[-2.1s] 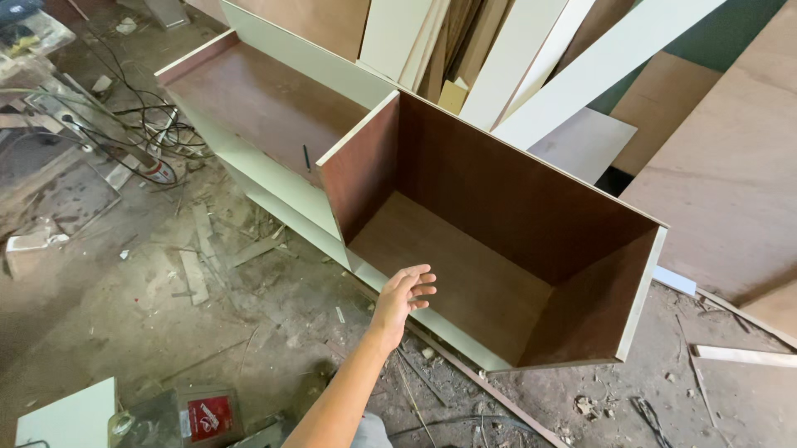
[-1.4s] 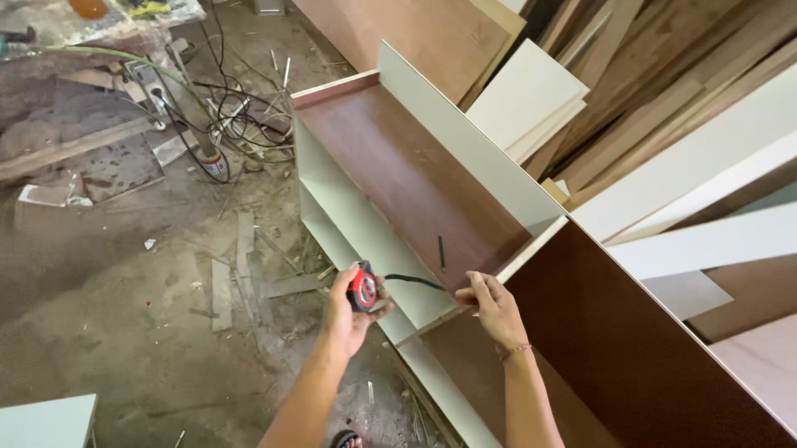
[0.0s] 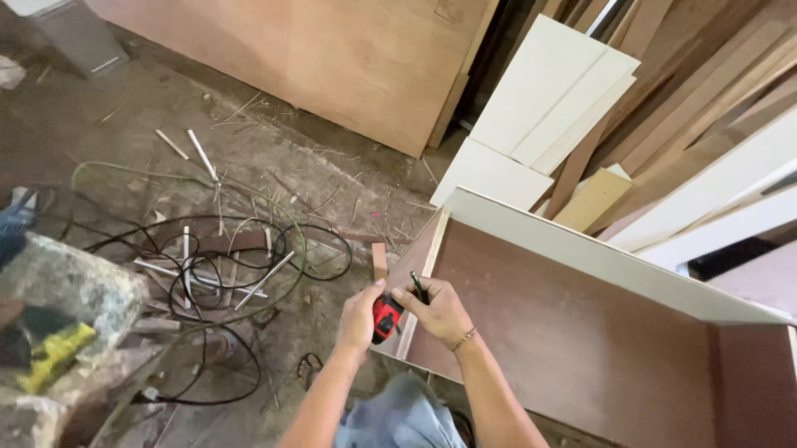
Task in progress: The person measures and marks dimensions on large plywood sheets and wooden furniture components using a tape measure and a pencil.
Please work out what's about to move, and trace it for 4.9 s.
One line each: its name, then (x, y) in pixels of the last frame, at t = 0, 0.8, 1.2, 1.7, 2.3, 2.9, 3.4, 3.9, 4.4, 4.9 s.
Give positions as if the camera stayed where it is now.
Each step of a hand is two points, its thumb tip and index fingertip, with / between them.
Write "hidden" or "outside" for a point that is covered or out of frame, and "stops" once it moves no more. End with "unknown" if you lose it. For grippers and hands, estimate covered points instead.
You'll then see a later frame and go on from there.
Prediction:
red and black tape measure: (385, 317) (354, 204) (396, 139) (382, 142) (416, 193) (413, 205) (354, 335) (435, 307) (477, 238) (527, 203)
black pencil: (420, 287) (459, 204) (520, 179) (385, 275) (417, 329) (393, 318) (373, 415) outside (496, 379) (557, 241)
plywood cabinet with shelves: (610, 342) (610, 342) (610, 342) (610, 342) (502, 313) (517, 334) outside outside outside outside
left hand: (385, 286)/(394, 298) (381, 212)/(382, 214) (412, 165)/(405, 169) (406, 152)/(394, 154) (446, 194)/(435, 199) (435, 206)/(425, 212) (375, 352)/(380, 360) (460, 323)/(445, 323) (505, 251)/(494, 251) (552, 219)/(543, 215)
right hand: (397, 293)/(398, 296) (439, 179)/(441, 187) (504, 138)/(501, 149) (412, 251)/(409, 240) (420, 311)/(420, 323) (401, 322)/(403, 325) outside outside (525, 342)/(516, 351) (587, 205)/(579, 218)

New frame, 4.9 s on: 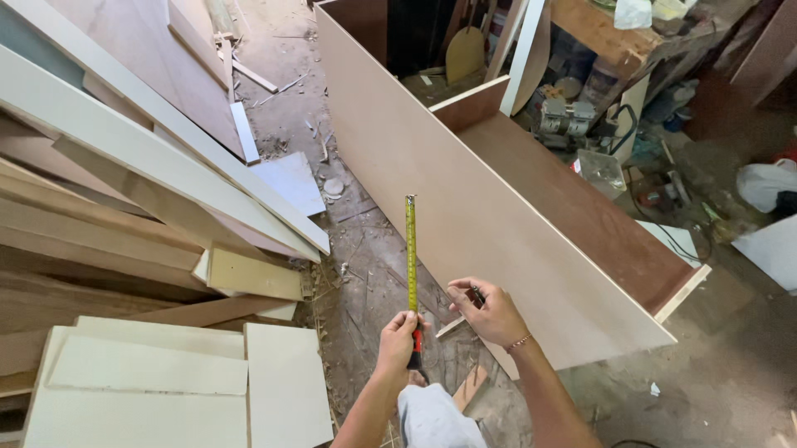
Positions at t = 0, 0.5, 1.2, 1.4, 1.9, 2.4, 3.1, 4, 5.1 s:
red and black tape measure: (416, 345) (365, 257) (427, 146) (434, 149) (430, 138) (434, 143) (464, 152) (663, 277) (761, 217)
black pencil: (474, 297) (396, 217) hidden hidden hidden hidden hidden (772, 293) (754, 176)
left hand: (414, 313)/(422, 323) (362, 229)/(370, 235) (405, 122)/(410, 126) (395, 106)/(397, 107) (406, 88)/(406, 89) (426, 130)/(439, 121) (483, 124)/(487, 136) (664, 253)/(670, 259) (744, 192)/(753, 200)
right hand: (449, 292)/(448, 292) (378, 206)/(378, 216) (413, 137)/(422, 137) (425, 142)/(433, 143) (430, 143)/(439, 144) (430, 135)/(437, 137) (469, 145)/(481, 142) (761, 267)/(746, 275) (757, 166)/(726, 179)

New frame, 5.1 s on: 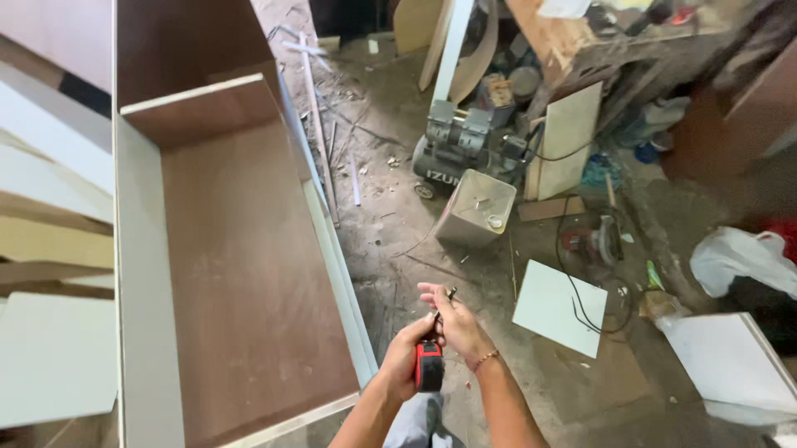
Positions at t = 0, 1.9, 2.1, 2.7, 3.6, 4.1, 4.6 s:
red and black tape measure: (428, 365) (429, 209) (423, 222) (339, 208) (340, 244) (349, 250) (356, 224)
black pencil: (445, 302) hidden hidden (321, 221) (332, 269) (341, 280) (345, 252)
plywood cabinet with shelves: (224, 236) (224, 236) (224, 236) (224, 236) (248, 246) (249, 265) (260, 236)
square metal can with red label: (476, 212) (478, 232) (479, 230) (475, 226) (410, 196) (381, 172) (381, 172)
left hand: (432, 320)/(438, 335) (415, 202)/(419, 203) (407, 216)/(410, 217) (306, 216)/(333, 216) (304, 252)/(309, 253) (314, 260)/(318, 261) (324, 234)/(341, 231)
right hand: (440, 293)/(419, 294) (495, 249)/(484, 239) (501, 252)/(491, 241) (483, 235)/(477, 234) (413, 197)/(415, 198) (380, 157)/(379, 161) (293, 62)/(291, 65)

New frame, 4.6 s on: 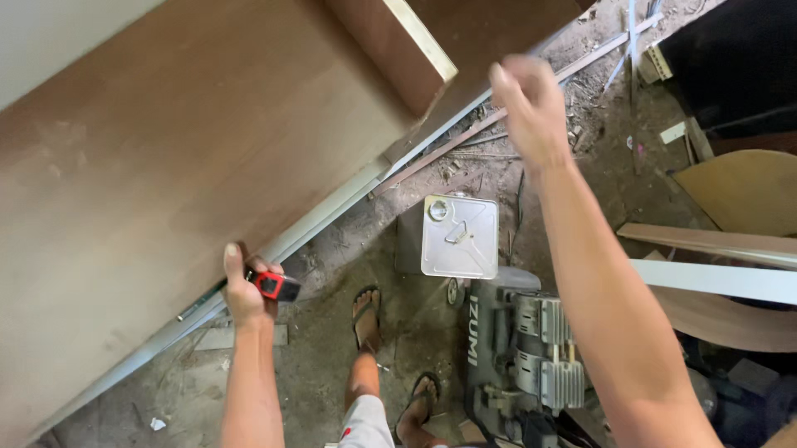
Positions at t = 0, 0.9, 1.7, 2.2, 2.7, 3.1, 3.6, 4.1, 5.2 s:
red and black tape measure: (275, 286) hidden (311, 391) (309, 402) (312, 313) (298, 306) hidden hidden (367, 422)
black pencil: (202, 300) (306, 328) (376, 333) (379, 343) (356, 329) (345, 326) (345, 336) (344, 337) (371, 350)
plywood cabinet with shelves: (237, 137) (245, 240) (269, 264) (285, 195) (287, 180) (293, 150) (282, 163) (299, 162) (408, 196)
square metal can with red label: (453, 236) (453, 236) (453, 236) (453, 236) (441, 240) (437, 249) (459, 249) (465, 256) (482, 271)
left hand: (232, 249)/(254, 269) (315, 323)/(288, 359) (339, 340)/(338, 335) (345, 360)/(343, 345) (340, 337)/(321, 320) (325, 328)/(304, 314) (325, 338)/(314, 329) (318, 336)/(311, 322) (365, 365)/(357, 368)
right hand: (491, 72)/(500, 63) (466, 140)/(501, 153) (508, 215)/(522, 202) (515, 245)/(512, 248) (474, 263)/(472, 275) (469, 277)/(463, 290) (452, 218)/(463, 208) (500, 233)/(504, 240) (533, 263)/(545, 260)

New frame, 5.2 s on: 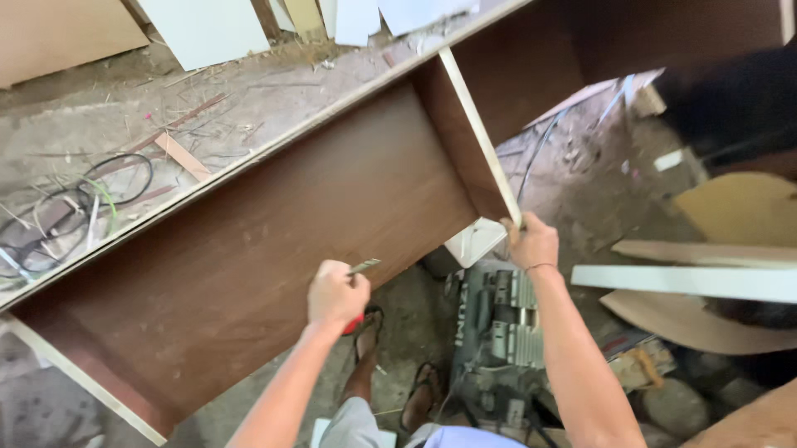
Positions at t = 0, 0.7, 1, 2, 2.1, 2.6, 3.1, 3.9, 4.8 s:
red and black tape measure: (352, 322) (307, 308) (280, 300) outside outside outside outside outside outside
black pencil: (362, 266) (275, 248) (236, 237) outside outside outside outside outside outside
plywood cabinet with shelves: (411, 174) (424, 174) (423, 178) (349, 200) stops
left hand: (356, 277)/(350, 279) (269, 253)/(259, 270) (254, 245)/(243, 240) outside outside outside outside outside outside
right hand: (505, 223)/(517, 223) (518, 250)/(531, 251) (467, 232)/(490, 207) outside outside outside outside outside outside

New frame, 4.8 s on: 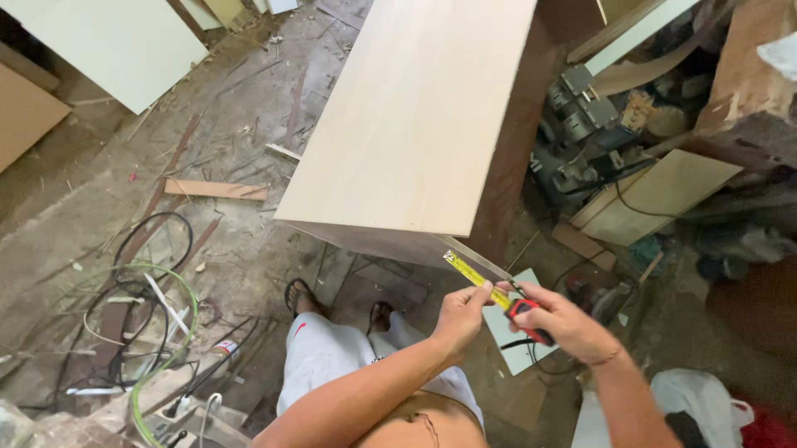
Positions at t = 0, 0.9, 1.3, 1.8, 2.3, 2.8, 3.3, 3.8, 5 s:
red and black tape measure: (530, 319) (595, 246) (559, 221) (544, 214) (539, 214) (531, 210) (529, 204) (528, 199) (667, 316)
black pencil: (516, 289) (564, 216) (547, 211) (533, 201) (526, 202) (517, 199) (516, 193) (517, 189) (654, 305)
left hand: (487, 283)/(495, 304) (442, 230)/(457, 233) (441, 211)/(455, 200) (465, 215)/(479, 230) (461, 215)/(488, 234) (463, 212)/(482, 231) (463, 211)/(480, 231) (459, 211)/(475, 227) (426, 246)/(418, 208)
right hand: (516, 317)/(496, 292) (557, 246)/(585, 256) (553, 235)/(552, 212) (535, 223)/(540, 231) (532, 219)/(529, 226) (519, 216)/(525, 227) (520, 209)/(525, 222) (524, 207)/(527, 221) (657, 333)/(658, 341)

